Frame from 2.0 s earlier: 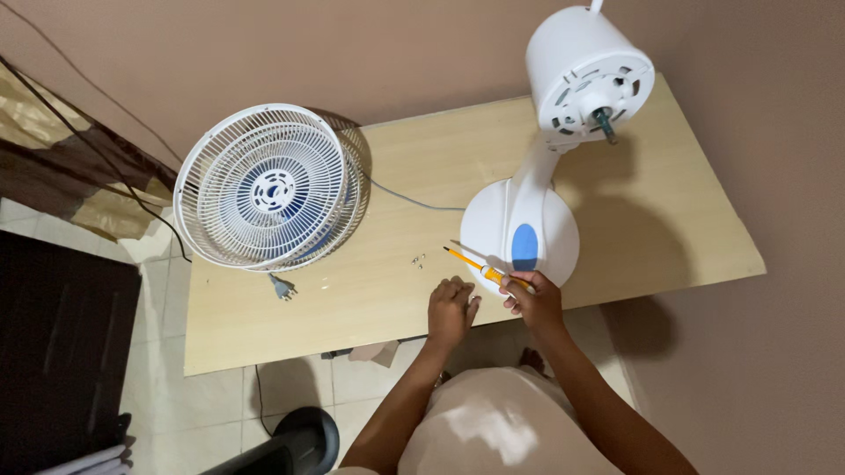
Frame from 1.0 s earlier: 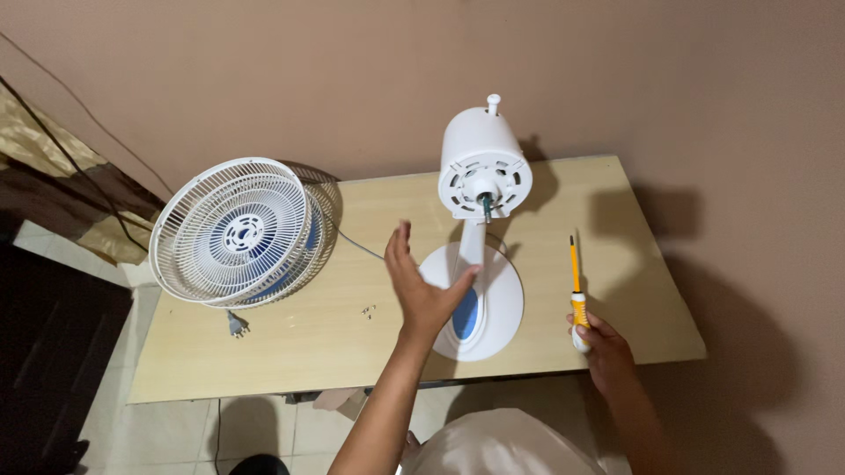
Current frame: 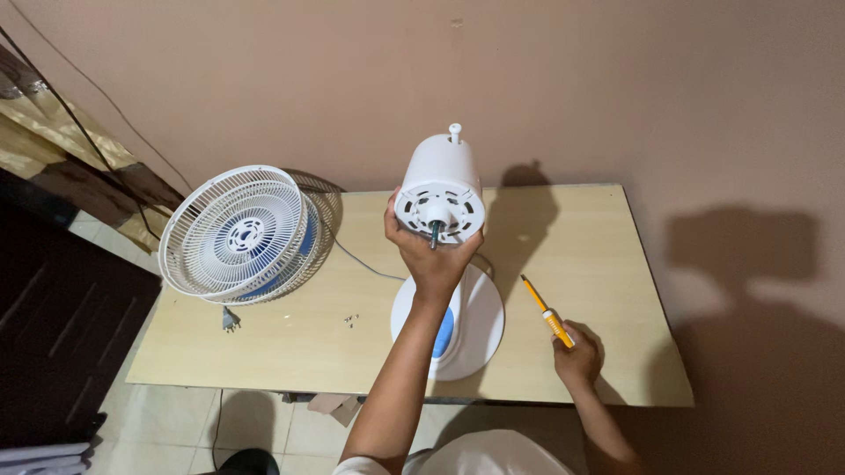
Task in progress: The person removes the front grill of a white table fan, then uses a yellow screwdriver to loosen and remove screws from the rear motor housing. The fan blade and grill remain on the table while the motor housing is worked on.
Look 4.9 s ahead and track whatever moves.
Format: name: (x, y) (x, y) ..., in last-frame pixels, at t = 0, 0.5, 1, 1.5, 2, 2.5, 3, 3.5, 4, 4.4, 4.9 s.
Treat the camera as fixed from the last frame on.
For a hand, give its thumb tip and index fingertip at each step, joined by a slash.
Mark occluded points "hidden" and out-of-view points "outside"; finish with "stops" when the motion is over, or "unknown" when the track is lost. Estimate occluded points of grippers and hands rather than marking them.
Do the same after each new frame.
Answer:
yellow screwdriver: (548, 314) (545, 314) (541, 312) (538, 316) hidden hidden hidden (508, 319) stops
left hand: (479, 225)/(395, 198) (481, 229)/(399, 202) (469, 246)/(390, 205) (470, 247)/(396, 201) (425, 245)/(406, 211) (433, 243)/(408, 216) (432, 244)/(409, 220) (429, 238)/(413, 226) (430, 239)/(414, 226) (427, 237)/(415, 227) (432, 242)/(418, 235)
right hand: (555, 333)/(565, 322) (554, 336)/(560, 322) (551, 337)/(558, 320) (544, 335)/(559, 318) (480, 246)/(496, 220) (476, 236)/(486, 229) (475, 242)/(482, 231) (466, 249)/(477, 242) (466, 248)/(479, 243) (455, 245)/(469, 242) (452, 245)/(463, 234)

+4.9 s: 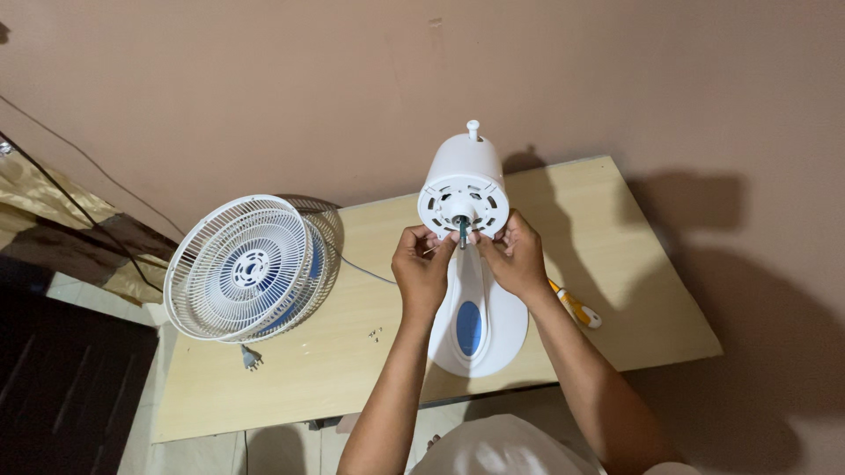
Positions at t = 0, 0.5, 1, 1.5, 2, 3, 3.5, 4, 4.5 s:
yellow screwdriver: (564, 294) (564, 294) (564, 294) hidden hidden (568, 284) (571, 291) (586, 316) (580, 304)
left hand: (455, 235)/(440, 231) (447, 237)/(434, 231) (496, 242)/(412, 221) (498, 231)/(420, 215) (497, 236)/(425, 211) (481, 256)/(413, 239) (548, 293)/(531, 271) (553, 245)/(564, 258) (538, 230)/(552, 243)
right hand: (475, 235)/(484, 223) (497, 254)/(510, 236) (521, 267)/(528, 240) (509, 238)/(505, 218) (508, 239)/(503, 226) (557, 297)/(564, 283) (560, 297)/(550, 296) (559, 295)/(551, 302) (555, 284)/(552, 307)

